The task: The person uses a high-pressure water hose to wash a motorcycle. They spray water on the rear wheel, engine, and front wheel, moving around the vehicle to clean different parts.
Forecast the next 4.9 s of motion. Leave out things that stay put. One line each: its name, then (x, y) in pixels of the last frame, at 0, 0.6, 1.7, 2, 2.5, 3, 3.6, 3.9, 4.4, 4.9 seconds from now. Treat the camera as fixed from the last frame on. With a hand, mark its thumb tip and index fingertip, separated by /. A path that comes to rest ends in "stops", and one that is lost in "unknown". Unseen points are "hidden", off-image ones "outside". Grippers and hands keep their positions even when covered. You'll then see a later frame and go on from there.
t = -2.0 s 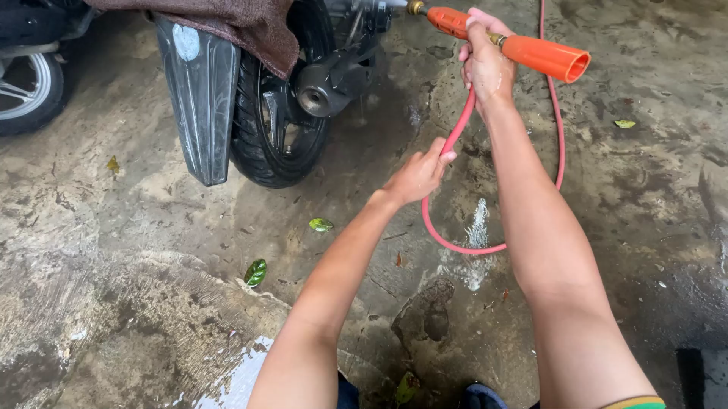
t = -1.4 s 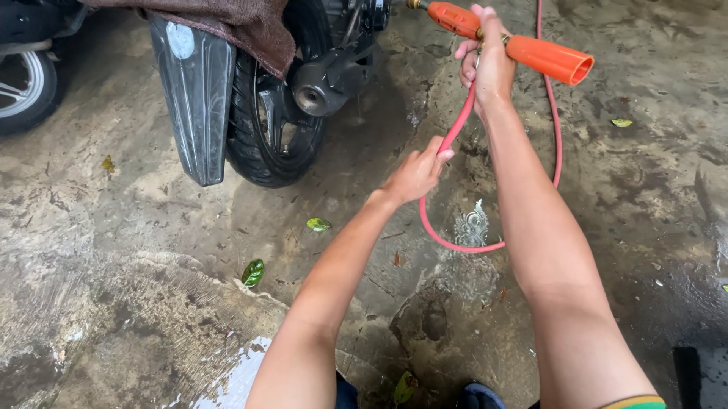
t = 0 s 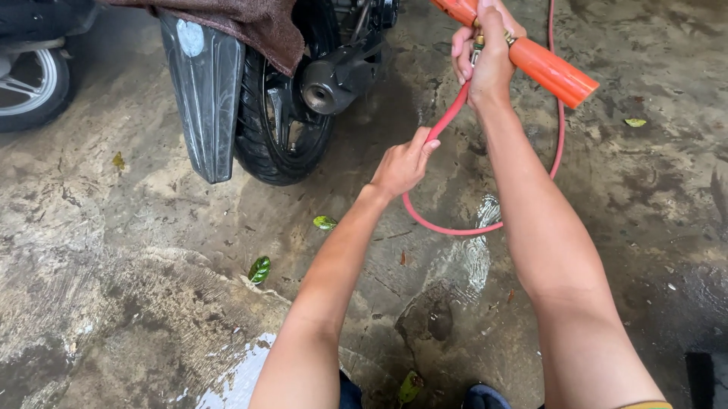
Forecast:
orange spray gun: (508, 41) (465, 60) (446, 81) (449, 82) (461, 84) (467, 73) (495, 69) (490, 52) (446, 39) (425, 34)
pink water hose: (414, 215) (379, 218) (362, 224) (363, 226) (365, 230) (371, 234) (386, 238) (408, 240) (418, 233) (412, 232)
left hand: (433, 147)/(429, 138) (404, 152)/(397, 147) (396, 163)/(385, 158) (399, 164)/(388, 158) (394, 157)/(384, 154) (397, 157)/(386, 154) (415, 155)/(407, 153) (434, 162)/(426, 159) (430, 160)/(423, 153) (426, 159)/(415, 146)
right hand: (490, 4)/(463, 1) (474, 43)/(456, 26) (452, 67)/(435, 55) (456, 66)/(438, 56) (472, 71)/(458, 57) (478, 59)/(464, 45) (496, 47)/(485, 36) (476, 34)/(463, 26) (431, 21)/(420, 21) (402, 27)/(385, 29)

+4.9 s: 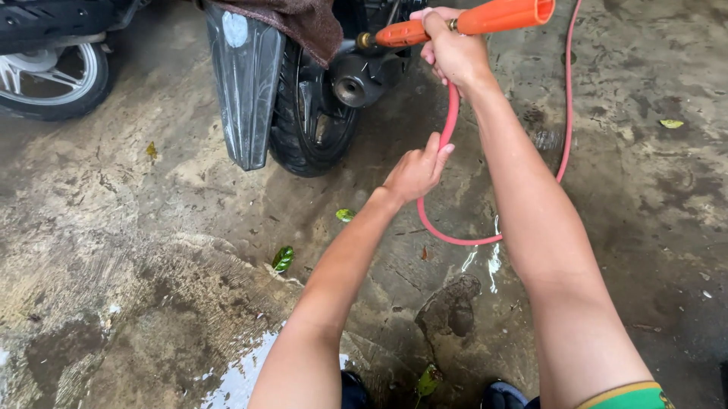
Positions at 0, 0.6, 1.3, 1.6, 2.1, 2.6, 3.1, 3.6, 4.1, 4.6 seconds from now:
orange spray gun: (453, 24) (433, 21) (497, 10) (511, 9) (524, 19) (541, 33) (526, 64) (544, 94) (536, 110) (520, 109)
left hand: (447, 153)/(436, 140) (440, 149)/(429, 136) (457, 142)/(453, 132) (470, 142)/(467, 139) (475, 150)/(472, 153) (464, 143)/(470, 144) (451, 153)/(455, 155) (459, 152)/(454, 146) (462, 153)/(453, 148) (460, 156)/(454, 153)
right hand: (430, 16)/(412, 19) (419, 14)/(403, 13) (460, 7)/(452, 37) (482, 2)/(472, 28) (509, 9)/(495, 17) (532, 17)/(525, 16) (514, 48)/(502, 45) (545, 76)/(532, 72) (541, 96)/(529, 95) (522, 95)/(509, 91)

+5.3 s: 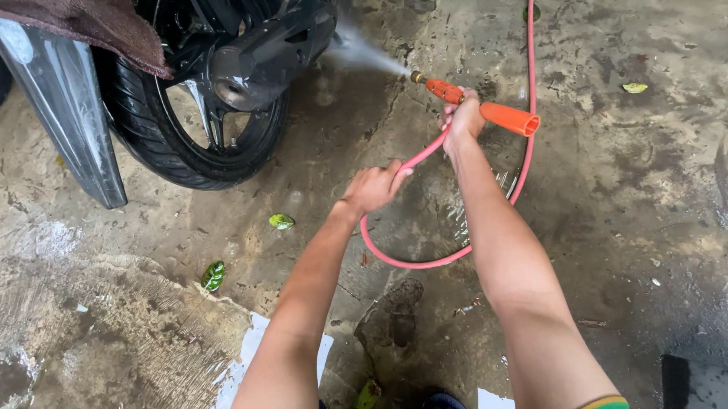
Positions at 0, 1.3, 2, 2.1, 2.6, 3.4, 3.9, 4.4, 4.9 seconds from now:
orange spray gun: (473, 105) (483, 22) outside outside outside hidden hidden hidden hidden
pink water hose: (372, 247) (389, 242) (407, 280) (399, 288) (345, 254) hidden hidden hidden hidden
left hand: (407, 174)/(395, 177) (422, 156)/(410, 145) (413, 154)/(421, 158) (403, 158)/(412, 163) (333, 48)/(345, 72) unknown
right hand: (471, 90)/(460, 87) (459, 3)/outside outside outside outside unknown

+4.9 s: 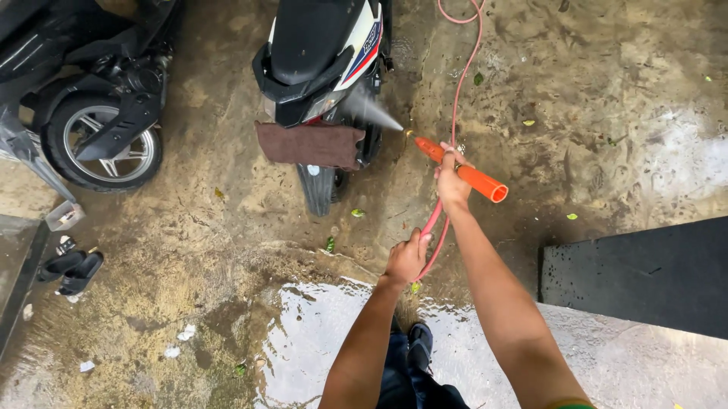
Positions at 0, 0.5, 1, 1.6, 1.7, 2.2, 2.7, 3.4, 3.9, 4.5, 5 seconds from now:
orange spray gun: (457, 167) (472, 175) (464, 194) (361, 255) (342, 268) (320, 249) (274, 182) (237, 173) (157, 167) (105, 205) (107, 251)
pink water hose: (427, 268) (432, 257) (420, 260) (329, 297) (317, 304) (270, 335) (217, 298) (170, 261) (123, 229) (73, 248) (99, 278)
left hand: (432, 242)/(423, 232) (435, 246)/(426, 239) (421, 267)/(414, 257) (315, 318)/(318, 299) (302, 325)/(304, 306) (268, 321)/(279, 299) (223, 256)/(241, 246) (186, 224)/(202, 221) (135, 201)/(154, 196) (77, 227)/(98, 227) (100, 266)/(120, 263)
right hand: (449, 149)/(441, 143) (467, 156)/(458, 149) (460, 175)/(453, 167) (351, 233)/(352, 219) (333, 250)/(336, 233) (313, 230)/(317, 213) (268, 164)/(271, 152) (234, 156)/(242, 149) (156, 152)/(167, 144) (106, 192)/(119, 184) (110, 240)/(124, 231)

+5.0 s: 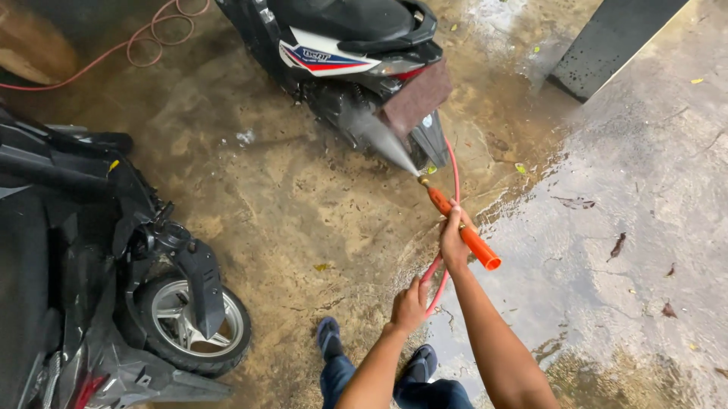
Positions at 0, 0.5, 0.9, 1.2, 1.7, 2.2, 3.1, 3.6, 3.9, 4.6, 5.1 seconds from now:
orange spray gun: (458, 224) (441, 223) (434, 219) (435, 209) (422, 202) (418, 184) (424, 170) (428, 162) (429, 160) (428, 161) (408, 164)
pink water hose: (436, 300) (409, 253) (391, 266) (395, 249) (388, 233) (371, 226) (376, 215) (360, 206) (360, 204) (364, 205) (377, 212)
left hand: (431, 284)/(426, 279) (410, 258)/(407, 253) (402, 245)/(399, 241) (405, 230)/(402, 226) (397, 210)/(394, 203) (381, 201)/(376, 199) (388, 192)/(388, 187) (395, 186)/(394, 181) (396, 185)/(394, 179) (396, 187)/(395, 182) (376, 182)/(378, 178)
right hand: (459, 204)/(450, 196) (438, 208)/(436, 201) (434, 208)/(434, 202) (435, 199)/(434, 191) (420, 194)/(419, 183) (427, 180)/(415, 179) (430, 165)/(423, 170) (434, 157)/(428, 164) (435, 154)/(429, 162) (434, 153)/(426, 162) (407, 156)/(403, 145)

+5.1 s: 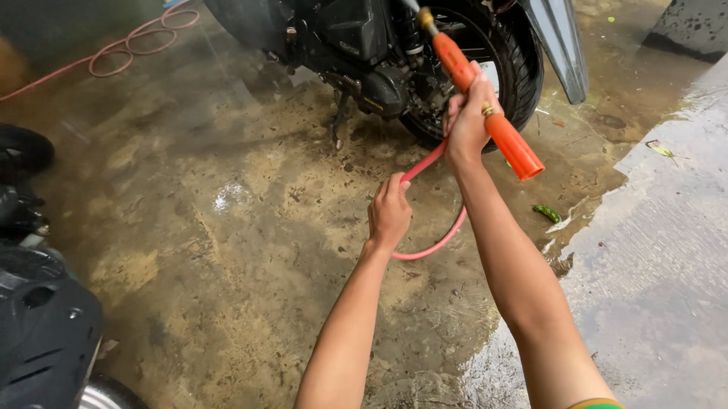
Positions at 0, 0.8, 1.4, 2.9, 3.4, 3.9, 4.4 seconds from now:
orange spray gun: (486, 109) (429, 79) (383, 88) (408, 88) (450, 95) (500, 60) (543, 49)
pink water hose: (409, 256) (402, 265) (390, 268) (384, 271) (390, 273) (426, 271) (470, 276)
left hand: (403, 187)/(406, 175) (388, 186)/(391, 173) (371, 185)/(375, 179) (380, 193)/(385, 190) (393, 196)/(399, 187) (442, 186)/(446, 181) (495, 195)/(497, 187)
right hand: (485, 77)/(469, 63) (419, 54)/(423, 38) (369, 61)/(376, 36) (393, 68)/(387, 64) (441, 72)/(430, 62) (485, 35)/(470, 30) (524, 31)/(504, 27)

